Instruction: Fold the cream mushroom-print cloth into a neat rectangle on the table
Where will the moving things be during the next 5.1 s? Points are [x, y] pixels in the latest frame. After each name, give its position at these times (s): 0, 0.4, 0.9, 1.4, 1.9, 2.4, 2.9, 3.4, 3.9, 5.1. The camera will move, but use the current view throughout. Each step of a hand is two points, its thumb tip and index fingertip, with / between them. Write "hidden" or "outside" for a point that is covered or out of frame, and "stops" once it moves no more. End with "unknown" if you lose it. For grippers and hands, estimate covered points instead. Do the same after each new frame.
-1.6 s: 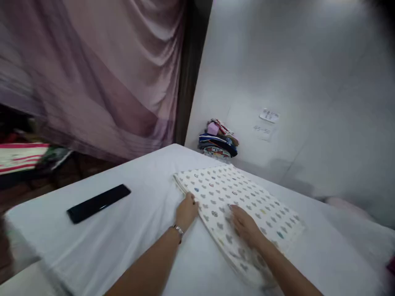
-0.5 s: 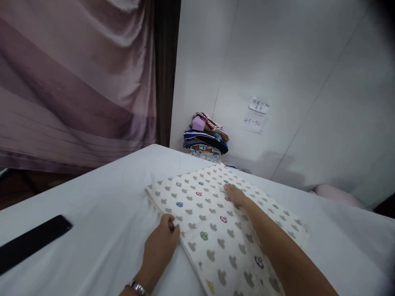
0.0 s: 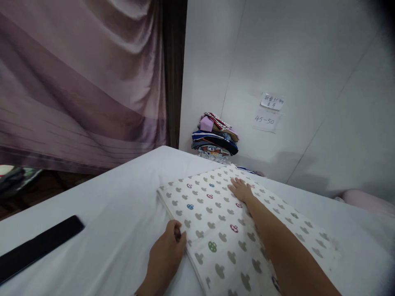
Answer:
left hand: [182, 232]/[180, 230] [182, 232]/[180, 229] [183, 231]/[180, 229] [183, 234]/[181, 224] [183, 234]/[181, 222] [186, 235]/[182, 224] [212, 270]/[208, 253] outside/[228, 286] outside/[228, 286] outside/[216, 282]
right hand: [227, 186]/[229, 180] [227, 185]/[229, 180] [253, 198]/[254, 191] [263, 208]/[265, 201] outside outside outside outside outside outside

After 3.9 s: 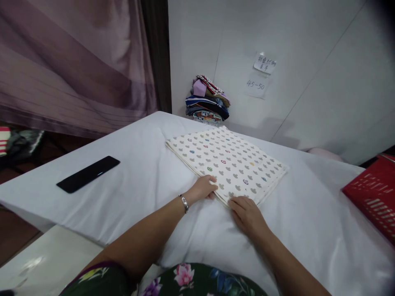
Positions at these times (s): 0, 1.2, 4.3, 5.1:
cream mushroom-print cloth: [227, 160] [227, 160] [227, 160] [209, 161]
left hand: [219, 188]/[216, 183] [209, 184]/[210, 179] [187, 153]/[188, 151] [262, 201]/[260, 201]
right hand: [234, 210]/[228, 204] [239, 213]/[230, 206] [231, 222]/[229, 223] [271, 198]/[273, 199]

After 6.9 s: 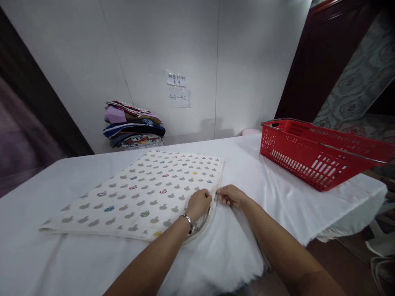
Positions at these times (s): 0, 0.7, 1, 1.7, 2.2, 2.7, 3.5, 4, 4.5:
right hand: [217, 193]/[218, 195] [216, 193]/[217, 197] [218, 190]/[220, 194] [215, 189]/[217, 193] [214, 187]/[217, 191] [215, 165]/[214, 167] [219, 155]/[218, 157] [220, 157]/[221, 159] [217, 154]/[218, 154]

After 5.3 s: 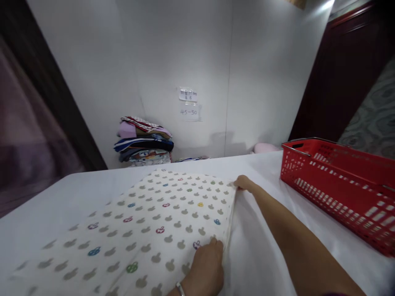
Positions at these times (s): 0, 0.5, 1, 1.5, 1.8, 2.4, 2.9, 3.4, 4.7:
cream mushroom-print cloth: [151, 228] [167, 236] [171, 237] [163, 232] [163, 231] [158, 236] [157, 231] [152, 231] [151, 232]
left hand: [213, 268]/[221, 256] [223, 289]/[228, 270] outside outside outside outside/[218, 292] [220, 277]/[221, 271] [219, 274]/[222, 273] [219, 272]/[221, 270]
right hand: [231, 181]/[233, 180] [241, 194]/[239, 192] [244, 190]/[241, 183] [245, 191]/[243, 184] [245, 191]/[243, 185] [242, 232]/[243, 235] [232, 265]/[233, 271] [231, 260]/[231, 267] [230, 252]/[232, 256]

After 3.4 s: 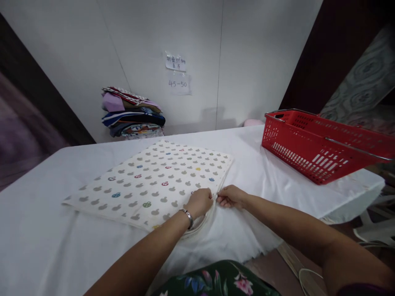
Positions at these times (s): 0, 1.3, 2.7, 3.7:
left hand: [210, 201]/[211, 201] [210, 200]/[211, 199] [217, 184]/[216, 185] [217, 183]/[216, 182]
right hand: [218, 195]/[218, 197] [217, 190]/[219, 191] [221, 181]/[224, 182] [222, 180]/[224, 181]

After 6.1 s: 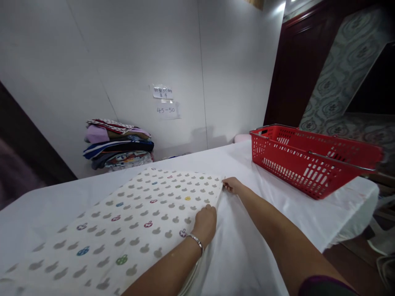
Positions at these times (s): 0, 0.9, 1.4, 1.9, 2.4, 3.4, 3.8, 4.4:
cream mushroom-print cloth: [133, 225] [136, 224] [142, 224] [144, 225] [145, 225] [138, 273] [135, 256] [124, 118]
left hand: [209, 219]/[213, 214] [209, 228]/[213, 220] [209, 238]/[213, 222] [207, 249]/[213, 220] [202, 239]/[208, 217] outside outside outside/[15, 98]

